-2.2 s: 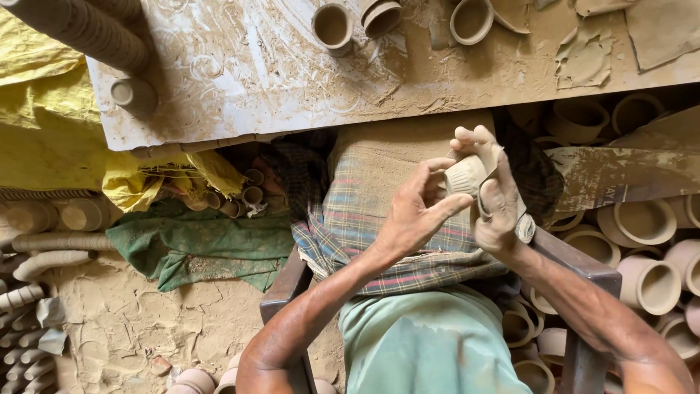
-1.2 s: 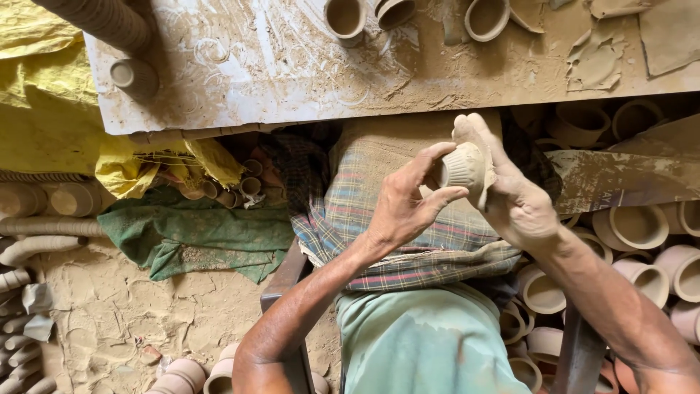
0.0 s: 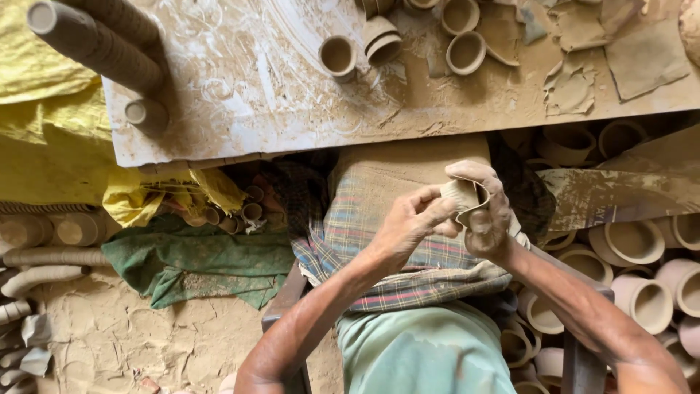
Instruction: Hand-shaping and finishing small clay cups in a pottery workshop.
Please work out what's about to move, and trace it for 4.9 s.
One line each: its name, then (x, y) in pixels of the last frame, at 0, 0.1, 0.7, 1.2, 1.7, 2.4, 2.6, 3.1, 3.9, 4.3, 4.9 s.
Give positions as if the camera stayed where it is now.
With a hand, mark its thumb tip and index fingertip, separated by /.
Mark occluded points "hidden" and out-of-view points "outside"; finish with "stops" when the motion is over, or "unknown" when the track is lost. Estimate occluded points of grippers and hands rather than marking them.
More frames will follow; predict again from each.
small ribbed clay cup: (460, 195) (465, 199) (477, 190) (477, 197) (459, 187) (460, 184) (460, 183) (477, 184) (461, 186) (432, 165) (420, 155)
clay-coated sanding sheet: (479, 195) (484, 197) (501, 190) (499, 189) (477, 181) (487, 175) (490, 173) (498, 168) (473, 166) (464, 167) (442, 192)
left hand: (449, 203)/(460, 195) (463, 212)/(465, 191) (463, 207)/(461, 174) (462, 222)/(467, 181) (453, 196)/(454, 181) (464, 169)/(464, 148) (461, 173)/(460, 162) (459, 212)/(465, 172) (444, 211)/(456, 179) (438, 188)/(422, 142) (419, 166)/(412, 136)
right hand: (483, 214)/(465, 171) (483, 215)/(468, 174) (501, 205)/(482, 162) (507, 205)/(483, 164) (461, 202)/(463, 162) (378, 201)/(353, 156) (391, 192)/(367, 148) (502, 181)/(477, 144) (486, 182)/(461, 148) (496, 169)/(455, 145) (407, 244)/(455, 166)

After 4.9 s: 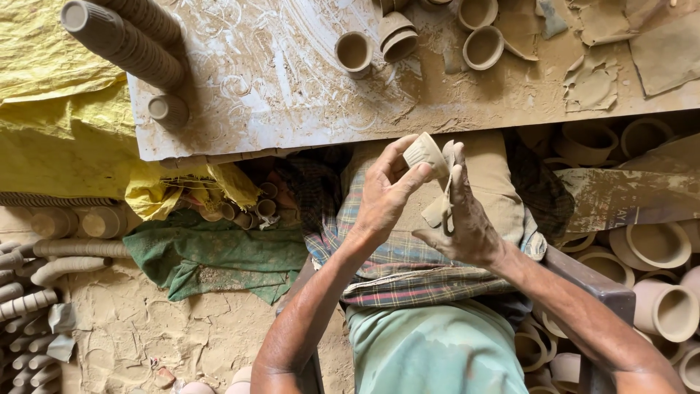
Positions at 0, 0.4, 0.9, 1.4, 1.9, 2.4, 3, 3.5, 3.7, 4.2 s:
small ribbed clay cup: (425, 156) (418, 162) (428, 171) (442, 166) (441, 168) (434, 164) (412, 151) (437, 168) (416, 150) (440, 164)
clay-coated sanding sheet: (448, 193) (476, 159) (471, 171) (477, 170) (472, 171) (455, 179) (437, 170) (452, 148) (446, 153) (475, 160)
left hand: (425, 167)/(418, 139) (398, 154)/(424, 150) (439, 183)/(423, 165) (433, 188)/(440, 179) (441, 193)/(442, 174) (442, 191)/(442, 174) (425, 177)/(433, 164) (435, 191)/(442, 179) (426, 182)/(431, 165) (426, 182)/(435, 170)
right hand: (413, 245)/(460, 166) (475, 179)/(470, 150) (481, 184)/(474, 144) (489, 173)/(470, 159) (484, 179)/(470, 162) (455, 198)/(457, 150) (455, 180)/(447, 139) (463, 160)/(441, 138) (459, 164)/(434, 148) (484, 172)/(474, 139)

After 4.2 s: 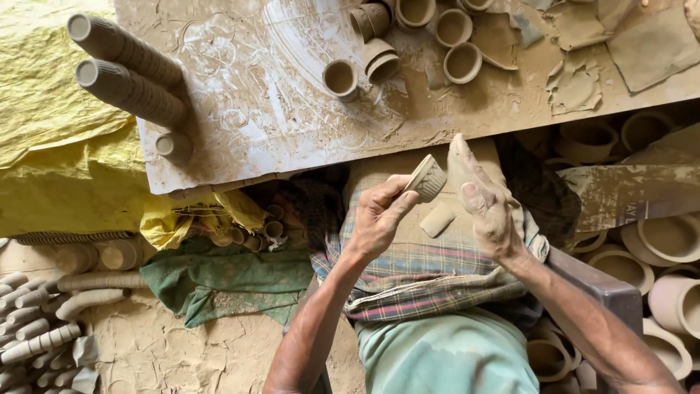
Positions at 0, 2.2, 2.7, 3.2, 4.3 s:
small ribbed clay cup: (427, 178) (433, 132) (417, 112) (418, 115) (384, 180)
clay-coated sanding sheet: (459, 172) hidden hidden hidden (436, 178)
left hand: (415, 196)/(423, 184) (419, 144)/(428, 134) (400, 118)/(415, 110) (405, 126)/(418, 110) (370, 171)/(387, 165)

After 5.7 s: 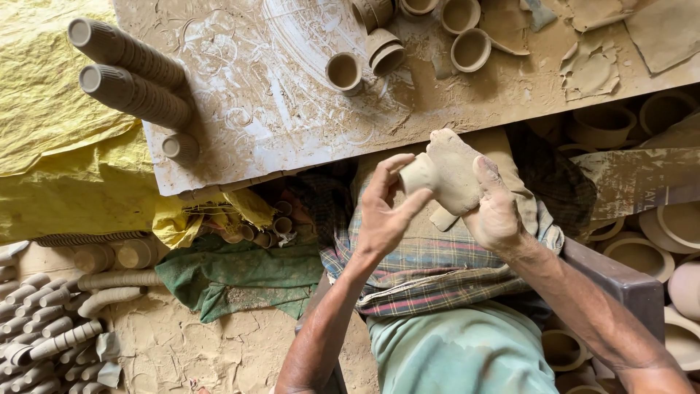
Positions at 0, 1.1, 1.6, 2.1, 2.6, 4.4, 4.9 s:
small ribbed clay cup: (419, 175) (397, 190) (394, 190) (395, 189) (400, 179) hidden hidden
clay-coated sanding sheet: (453, 174) (424, 181) (421, 183) (410, 204) (417, 173) hidden hidden
left hand: (427, 193)/(412, 159) (381, 165)/(404, 177) (378, 164)/(401, 175) (379, 167)/(393, 165) (392, 162)/(403, 160) (396, 129)/(405, 113) (392, 117)/(402, 109)
right hand: (482, 164)/(446, 156) (410, 220)/(396, 202) (407, 218)/(390, 204) (407, 217)/(394, 205) (407, 206)/(400, 195) unknown

